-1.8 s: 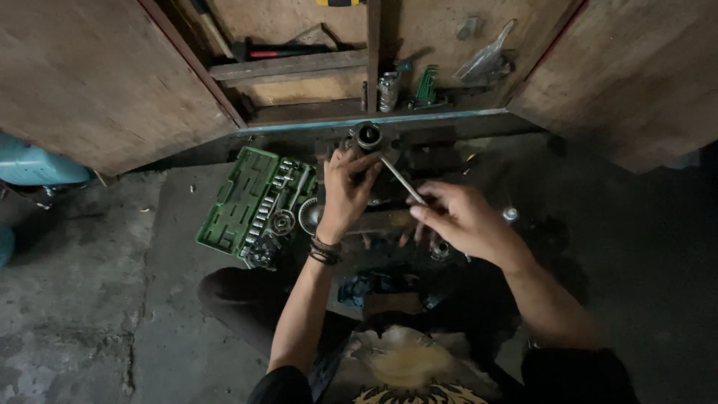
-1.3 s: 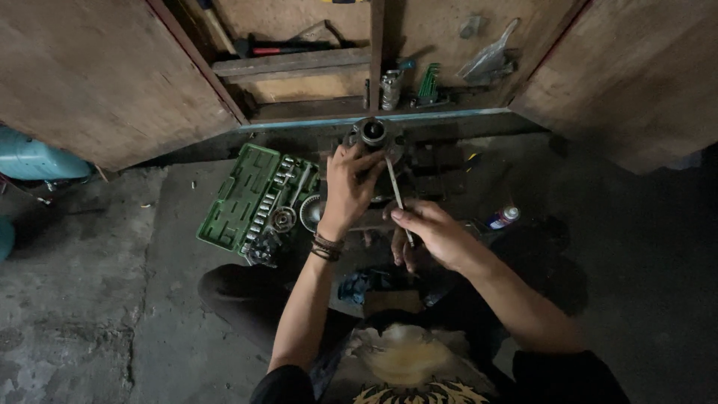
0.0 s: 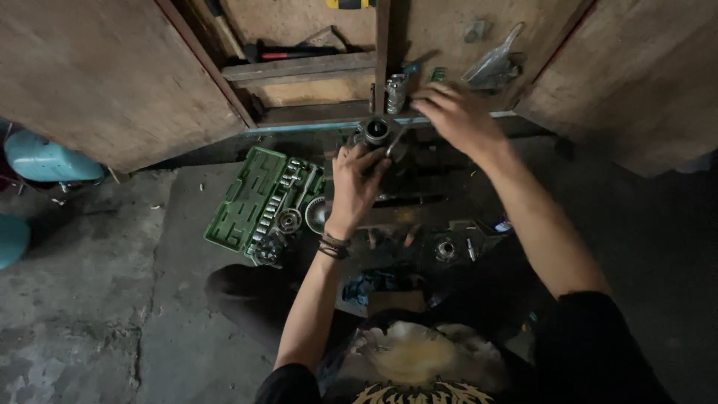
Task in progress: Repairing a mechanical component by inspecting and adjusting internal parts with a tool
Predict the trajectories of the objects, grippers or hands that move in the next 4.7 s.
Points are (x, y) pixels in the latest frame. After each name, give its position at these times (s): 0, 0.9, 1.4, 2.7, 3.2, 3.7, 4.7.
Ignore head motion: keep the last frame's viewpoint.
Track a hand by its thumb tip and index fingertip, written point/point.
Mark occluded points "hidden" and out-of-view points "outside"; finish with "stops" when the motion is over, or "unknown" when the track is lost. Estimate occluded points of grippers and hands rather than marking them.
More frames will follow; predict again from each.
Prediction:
silver metal wrench: (408, 123) (433, 142) (418, 189) (422, 189) (404, 125) (393, 125) (419, 187)
right hand: (424, 108)/(417, 105) (454, 142)/(458, 136) (430, 211)/(427, 213) (436, 208)/(441, 230) (421, 102)/(412, 97) (405, 98)/(389, 88) (429, 213)/(431, 197)

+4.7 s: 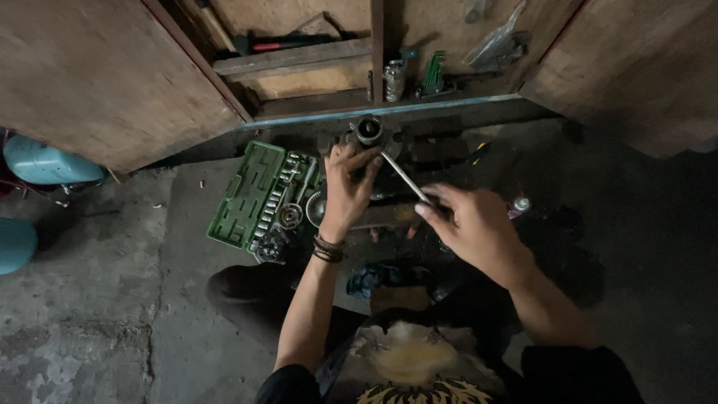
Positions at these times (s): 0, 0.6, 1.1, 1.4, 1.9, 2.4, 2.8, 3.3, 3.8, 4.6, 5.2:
silver metal wrench: (411, 184) (389, 201) (387, 202) (432, 176) (404, 119) (394, 114) (420, 128) (413, 181) (395, 197) (375, 199) (389, 198)
right hand: (421, 210)/(423, 194) (384, 235)/(370, 227) (383, 232)/(374, 233) (461, 196)/(451, 192) (420, 101)/(415, 89) (402, 96)/(396, 86) (446, 124)/(451, 117) (429, 211)/(426, 203) (397, 225)/(397, 219) (364, 215)/(364, 231) (386, 210)/(384, 228)

